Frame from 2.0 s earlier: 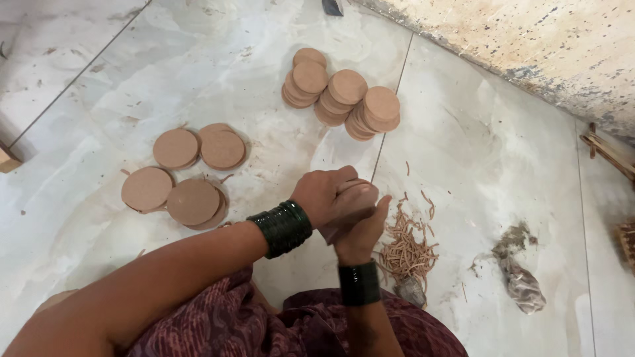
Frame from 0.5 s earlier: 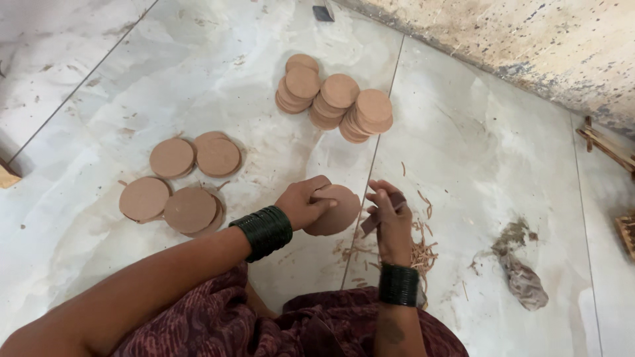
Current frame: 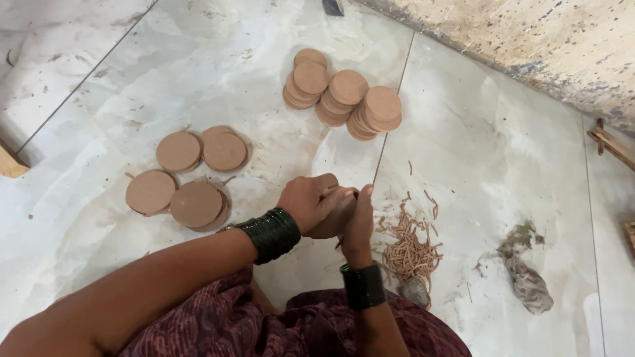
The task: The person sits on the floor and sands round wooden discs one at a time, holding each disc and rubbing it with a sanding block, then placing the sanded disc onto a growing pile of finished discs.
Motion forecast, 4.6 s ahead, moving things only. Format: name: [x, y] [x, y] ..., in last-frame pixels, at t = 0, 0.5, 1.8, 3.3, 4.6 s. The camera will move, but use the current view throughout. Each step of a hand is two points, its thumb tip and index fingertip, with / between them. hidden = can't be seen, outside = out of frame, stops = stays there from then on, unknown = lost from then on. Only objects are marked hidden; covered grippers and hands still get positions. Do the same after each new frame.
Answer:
round wooden disc: [331, 213] [332, 213] [333, 196] [343, 210] [339, 215]
dark brown sanding block: [347, 220] [350, 216] [348, 224] [363, 209] [389, 213]
left hand: [348, 192]/[333, 195] [352, 193]/[335, 195] [333, 167]/[324, 175] [335, 218]/[337, 204] [336, 219]/[339, 203]
right hand: [373, 186]/[336, 189] [373, 183]/[338, 190] [384, 188]/[344, 187] [389, 187]/[358, 195] [374, 200]/[374, 191]

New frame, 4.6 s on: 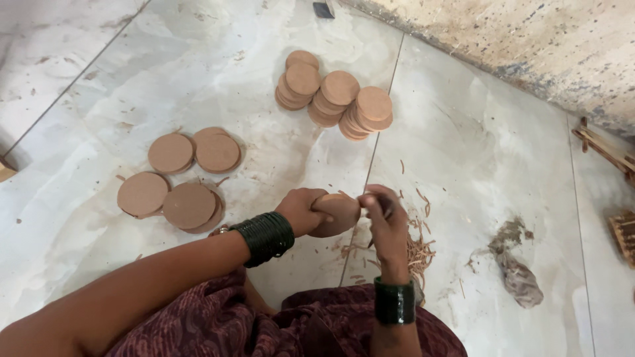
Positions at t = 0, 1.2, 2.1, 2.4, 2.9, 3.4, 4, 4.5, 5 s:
round wooden disc: [332, 214] [331, 200] [332, 219] [334, 215] [323, 192] [314, 196] [304, 195] [305, 200] [299, 203]
dark brown sanding block: [382, 211] [355, 216] [368, 219] [354, 222] [336, 226] [336, 228] [343, 226] [349, 242] [333, 228]
left hand: [330, 218]/[332, 203] [326, 203]/[325, 195] [327, 220]/[328, 208] [329, 215]/[330, 207] [316, 190]/[315, 176] [308, 195]/[308, 182] [297, 193]/[297, 181] [299, 194]/[297, 183] [293, 199]/[293, 188]
right hand: [367, 199]/[367, 190] [389, 194]/[357, 195] [346, 212]/[343, 199] [367, 198]/[349, 199] [333, 201]/[334, 195] [343, 208]/[346, 208] [347, 211]/[351, 207] [354, 235]/[351, 230] [338, 222]/[332, 218]

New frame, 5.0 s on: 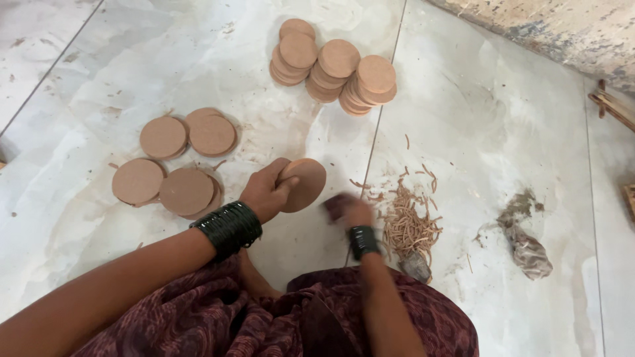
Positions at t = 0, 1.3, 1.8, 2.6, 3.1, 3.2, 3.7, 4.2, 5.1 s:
round wooden disc: [301, 184] [311, 183] [326, 185] [314, 187] [330, 194] [327, 193] [332, 198] [327, 208] [341, 246]
dark brown sanding block: [337, 207] [339, 194] [342, 179] [333, 206] [353, 202] [354, 200] [365, 200] [355, 209] [343, 217]
left hand: [294, 180]/[294, 169] [310, 173]/[311, 161] [325, 187]/[336, 177] [307, 165]/[318, 149] [326, 187]/[325, 183] [325, 184]/[326, 183] [328, 223]/[347, 225] [294, 213]/[343, 176] [322, 253]/[335, 226]
right hand: [342, 201]/[336, 198] [328, 213]/[347, 175] [355, 173]/[321, 172] [329, 193]/[327, 182] [362, 188]/[348, 182] [359, 188]/[339, 185] [383, 187]/[343, 171] [351, 199]/[351, 182] [345, 205]/[327, 204]

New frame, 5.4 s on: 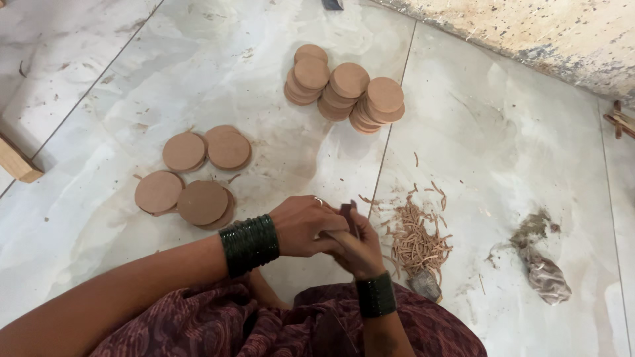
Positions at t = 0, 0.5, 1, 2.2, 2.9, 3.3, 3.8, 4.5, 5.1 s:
round wooden disc: [346, 250] [334, 205] [330, 202] [311, 202] [313, 140] [313, 73] stops
dark brown sanding block: [349, 218] [398, 216] [359, 183] [337, 228] [335, 170] [327, 119] [224, 164] [273, 214] [269, 247]
round wooden disc: [229, 150] [229, 150] [229, 150] [229, 150] [229, 150] [229, 150] [229, 155] [275, 209] hidden
left hand: [335, 246]/[331, 234] [331, 211]/[324, 205] [327, 211]/[331, 202] [313, 196]/[317, 177] [280, 217]/[291, 198] [252, 230]/[263, 218] [263, 243]/[274, 238] [280, 242]/[290, 240] [314, 249]/[318, 242]
right hand: [347, 214]/[332, 209] [392, 202]/[392, 180] [356, 171]/[345, 161] [333, 216]/[332, 210] [330, 155]/[332, 153] [328, 98]/[327, 98] [227, 173]/[215, 150] [270, 226]/[267, 200] [296, 239]/[301, 221]

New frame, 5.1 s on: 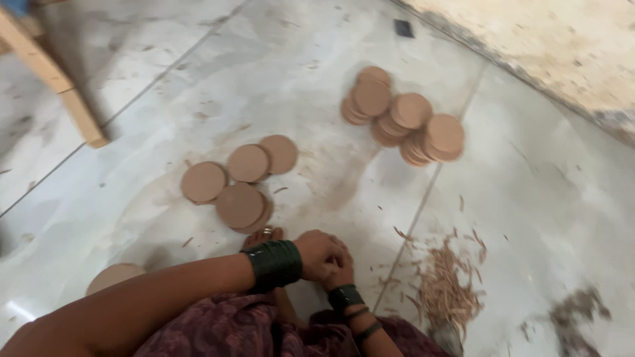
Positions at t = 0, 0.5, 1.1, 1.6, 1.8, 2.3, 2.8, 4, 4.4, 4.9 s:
dark brown sanding block: [288, 256] [278, 287] [333, 261] [358, 270] [347, 271] [352, 274] [367, 272] [343, 269] [354, 262] [357, 259]
round wooden disc: hidden hidden [322, 263] [334, 259] [336, 259] [354, 252] [349, 252] [362, 262] [344, 242] [347, 252]
left hand: [334, 271]/[340, 265] [318, 264]/[325, 257] [300, 262]/[312, 218] [313, 265]/[318, 247] [320, 264]/[325, 245] [322, 249]/[357, 246] [327, 241]/[330, 220] [353, 240]/[346, 235] [334, 211]/[332, 211] [338, 211]/[337, 213]
right hand: [315, 254]/[324, 237] [284, 295]/[279, 270] [316, 264]/[319, 249] [359, 248]/[370, 231] [352, 244]/[353, 233] [367, 246]/[350, 239] [386, 245]/[378, 228] [376, 240]/[343, 229] [383, 241]/[348, 225] [386, 233]/[344, 220]

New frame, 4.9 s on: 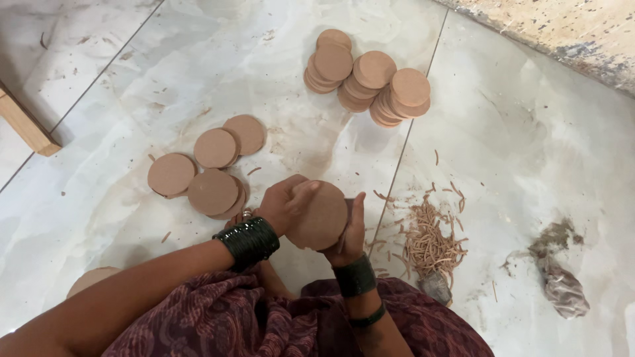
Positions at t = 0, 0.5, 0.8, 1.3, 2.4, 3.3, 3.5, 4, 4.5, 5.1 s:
dark brown sanding block: [342, 226] [328, 236] [324, 239] [372, 217] [357, 217] [344, 209] [360, 215] [357, 207] [353, 208] [360, 201]
round wooden disc: [316, 215] [319, 202] [313, 202] [329, 210] [324, 205] [328, 219] [326, 194] [325, 207] stops
left hand: [315, 182]/[315, 185] [314, 177]/[313, 178] [304, 177]/[307, 179] [322, 214]/[319, 199] [316, 207]/[312, 198] [316, 221]/[319, 213] [316, 202]/[317, 190] [324, 221]/[327, 205] [322, 213]/[323, 195] [321, 213]/[322, 199]
right hand: [367, 197]/[325, 190] [362, 188]/[316, 187] [338, 205]/[327, 198] [356, 204]/[362, 184] [377, 189]/[350, 192] [350, 170]/[331, 195] [382, 184]/[348, 186] [347, 202]/[353, 192] [377, 171]/[349, 184] [383, 162]/[354, 182]

